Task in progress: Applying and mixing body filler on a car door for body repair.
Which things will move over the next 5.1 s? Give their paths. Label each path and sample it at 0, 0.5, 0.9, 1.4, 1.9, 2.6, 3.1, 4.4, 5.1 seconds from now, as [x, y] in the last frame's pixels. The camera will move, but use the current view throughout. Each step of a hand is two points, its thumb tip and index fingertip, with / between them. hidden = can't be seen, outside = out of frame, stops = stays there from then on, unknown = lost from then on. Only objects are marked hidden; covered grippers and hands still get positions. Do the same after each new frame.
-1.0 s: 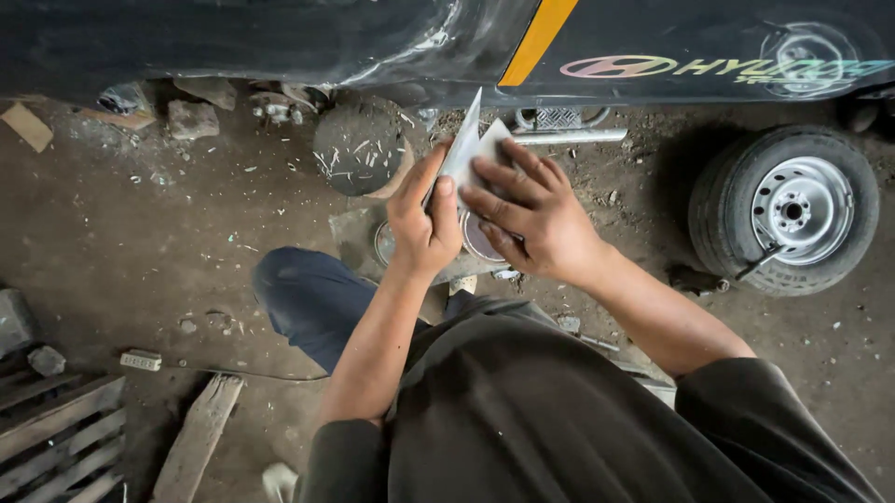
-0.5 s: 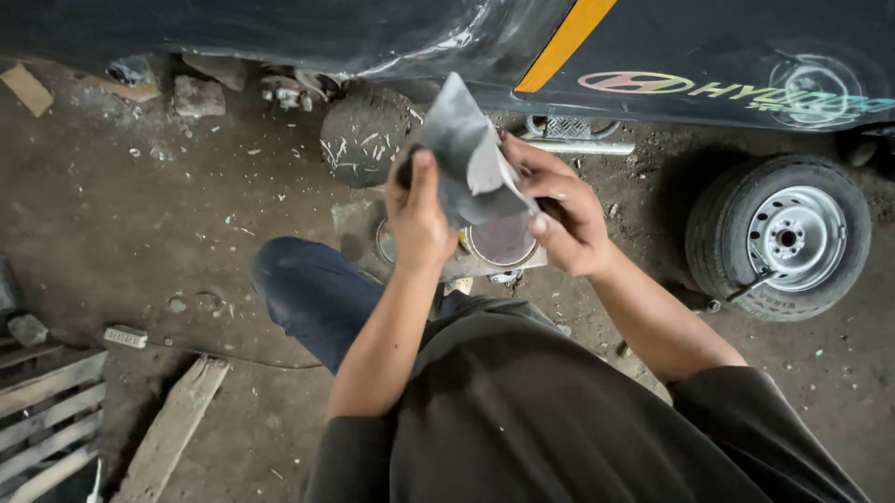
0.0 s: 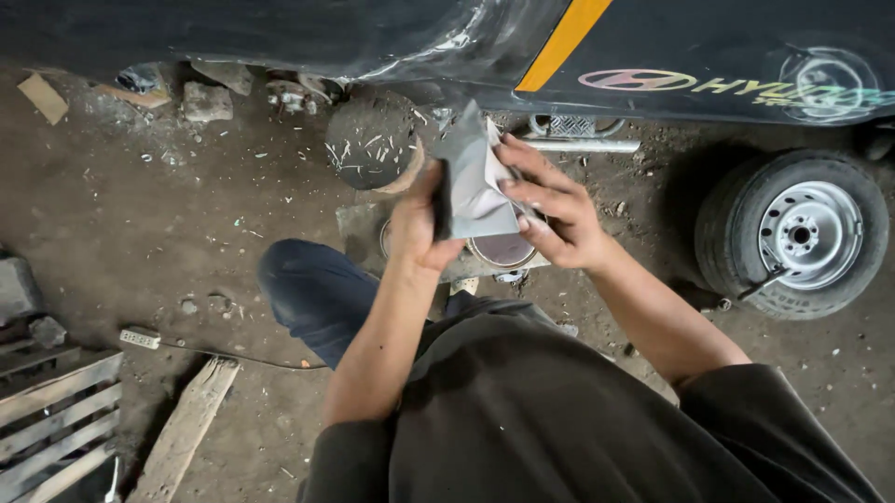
metal spreader with filler blob: [473, 179] [483, 186] [420, 168] [394, 239] [350, 291] [374, 261] [445, 191] [504, 165] [531, 189]
plain metal spreader: [506, 175] [531, 165] [508, 203] [370, 184] [321, 245] [350, 206] [442, 130] [535, 112] [554, 123]
white hardener tube with red tip: hidden hidden [441, 238] [441, 238] [421, 180] [437, 194] [582, 187] [617, 184] [607, 158]
left hand: [430, 159]/[454, 146] [437, 175]/[455, 167] [373, 172]/[388, 169] [350, 237]/[354, 229] [311, 298]/[320, 290] [332, 261]/[341, 254] [404, 176]/[410, 169] [470, 138]/[477, 129] [505, 158]/[503, 179]
right hand: [517, 224]/[503, 192] [593, 194]/[576, 156] [515, 220]/[525, 240] [439, 164]/[427, 159] [426, 202]/[423, 183] [432, 209]/[442, 193] [560, 201]/[579, 187] [632, 178]/[636, 130] [606, 162]/[601, 141]

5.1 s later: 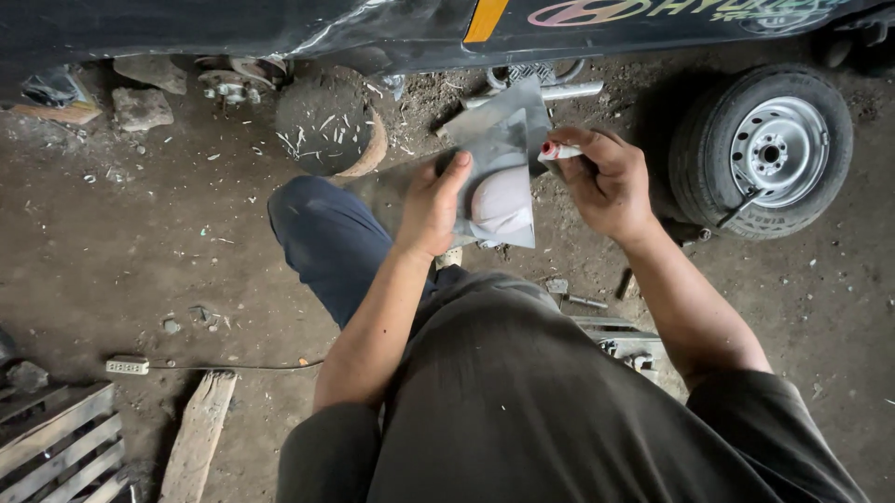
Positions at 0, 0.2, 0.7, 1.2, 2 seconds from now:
plain metal spreader: [506, 112] [512, 113] [514, 118] [513, 115] [483, 94]
white hardener tube with red tip: [564, 152] [562, 152] [558, 153] [555, 153] [608, 141]
left hand: [461, 157]/[464, 178] [469, 160]/[474, 175] [475, 162]/[479, 183] [477, 161]/[487, 170] [457, 152]/[473, 154]

